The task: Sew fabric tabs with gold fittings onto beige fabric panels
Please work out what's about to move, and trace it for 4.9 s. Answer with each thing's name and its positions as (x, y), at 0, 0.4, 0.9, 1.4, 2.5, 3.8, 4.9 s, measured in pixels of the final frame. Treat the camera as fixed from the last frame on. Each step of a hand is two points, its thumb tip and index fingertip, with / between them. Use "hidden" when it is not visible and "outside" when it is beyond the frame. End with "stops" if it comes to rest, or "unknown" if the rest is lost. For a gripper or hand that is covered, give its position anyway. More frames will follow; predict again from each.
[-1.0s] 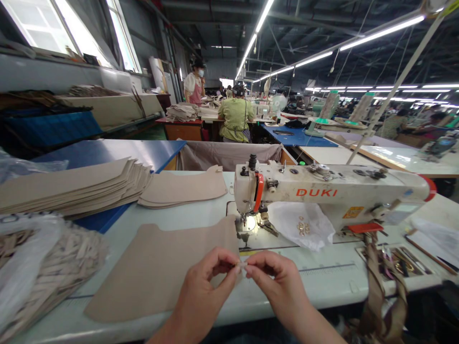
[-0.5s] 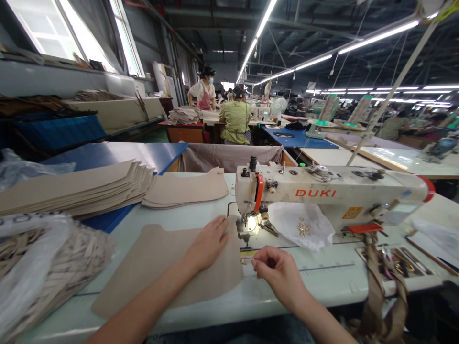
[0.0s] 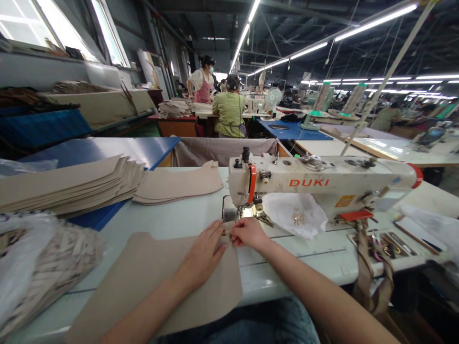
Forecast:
left hand: (225, 243)/(226, 228) (229, 232)/(231, 237) (228, 233)/(230, 238) (228, 232)/(230, 238) (228, 232)/(230, 238) (234, 231)/(234, 237) (234, 232)/(234, 236)
right hand: (233, 235)/(232, 235) (235, 235)/(233, 236) (240, 231)/(235, 235) (238, 238)/(234, 238) (235, 252)/(234, 252) (234, 256)/(234, 256) (233, 248)/(232, 245)

